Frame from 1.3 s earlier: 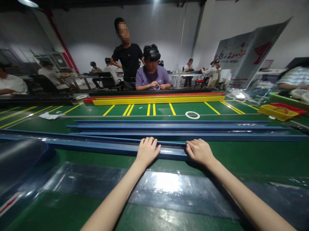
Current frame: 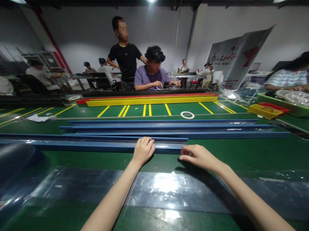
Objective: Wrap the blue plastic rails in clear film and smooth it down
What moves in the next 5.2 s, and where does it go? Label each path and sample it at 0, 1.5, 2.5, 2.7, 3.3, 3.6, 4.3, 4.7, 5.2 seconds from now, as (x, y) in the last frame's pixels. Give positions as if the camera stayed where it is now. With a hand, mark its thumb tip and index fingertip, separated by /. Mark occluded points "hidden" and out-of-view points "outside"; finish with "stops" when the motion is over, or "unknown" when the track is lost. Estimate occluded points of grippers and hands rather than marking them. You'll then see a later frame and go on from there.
long blue plastic rail: (94, 144) (112, 147) stops
clear plastic film strip: (159, 173) (173, 165) (160, 148) (159, 145) (154, 144) (150, 144) (145, 144) (143, 144) (139, 144)
left hand: (153, 144)/(154, 142) (149, 162)/(149, 159) (131, 137)/(129, 139) (129, 134)/(128, 136) (137, 143)/(135, 132) (138, 143)/(136, 135) (158, 151)/(158, 144) (163, 157)/(164, 146) (165, 159)/(168, 149)
right hand: (181, 157)/(183, 157) (186, 165)/(189, 163) (191, 156)/(189, 142) (190, 156)/(187, 142) (188, 156)/(184, 144) (188, 156)/(185, 144) (187, 160)/(182, 147) (191, 155)/(187, 147) (184, 165)/(178, 150)

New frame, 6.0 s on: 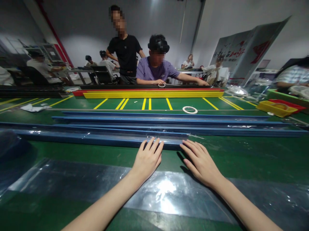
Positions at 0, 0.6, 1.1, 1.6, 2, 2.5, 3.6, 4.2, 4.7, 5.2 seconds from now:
clear plastic film strip: (123, 136) (119, 136) (115, 135) (111, 135) (106, 135) stops
left hand: (161, 153)/(164, 143) (161, 156)/(168, 145) (155, 150)/(157, 140) (158, 153)/(164, 143) (157, 151)/(161, 141) (155, 150)/(159, 140) (158, 153)/(164, 142) (157, 151)/(162, 142) (158, 152)/(164, 142) (155, 149)/(159, 141)
right hand: (185, 160)/(181, 145) (185, 161)/(179, 146) (194, 153)/(190, 143) (190, 156)/(183, 143) (193, 153)/(188, 144) (193, 153)/(189, 144) (192, 154)/(186, 144) (192, 154)/(186, 143) (190, 157)/(183, 143) (192, 153)/(188, 142)

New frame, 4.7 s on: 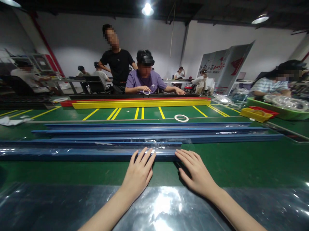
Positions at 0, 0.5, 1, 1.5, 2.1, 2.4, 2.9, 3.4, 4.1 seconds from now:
left hand: (150, 165)/(156, 154) (146, 162)/(150, 152) (149, 164)/(154, 152) (148, 160)/(153, 153) (148, 155)/(149, 151) (148, 155)/(149, 150) (148, 155)/(147, 152) (148, 155)/(146, 153) (148, 156)/(147, 151)
right hand: (182, 168)/(175, 154) (185, 163)/(180, 152) (184, 164)/(177, 152) (184, 164)/(177, 152) (183, 159)/(177, 152) stops

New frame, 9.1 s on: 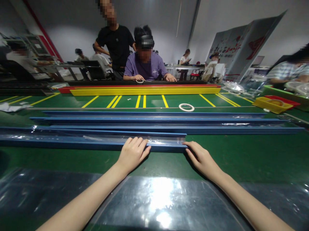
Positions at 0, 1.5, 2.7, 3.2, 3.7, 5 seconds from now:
long blue plastic rail: (93, 140) (74, 143) (77, 142) (77, 142) (96, 143) (109, 144)
clear plastic film strip: (94, 138) (79, 140) (82, 139) (82, 139) (102, 140) (112, 141)
right hand: (187, 151)/(182, 145) (170, 151)/(167, 144) (158, 141)/(163, 144) (159, 136)/(164, 142) (183, 137)/(187, 144) (190, 138)/(194, 146)

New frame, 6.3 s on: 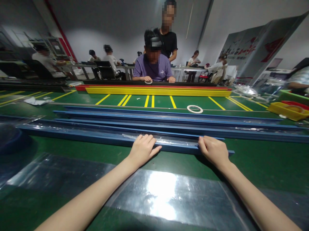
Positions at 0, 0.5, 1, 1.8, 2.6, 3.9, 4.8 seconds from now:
long blue plastic rail: (123, 137) (123, 137) (123, 137) (124, 137) (124, 138) (130, 138) (146, 140)
clear plastic film strip: (124, 135) (125, 135) (125, 135) (125, 135) (126, 136) (131, 136) (147, 138)
right hand: (199, 139)/(203, 147) (199, 139)/(203, 147) (199, 138)/(203, 147) (200, 138)/(204, 148) (196, 140)/(199, 145) (168, 137)/(172, 143) (201, 139)/(204, 147)

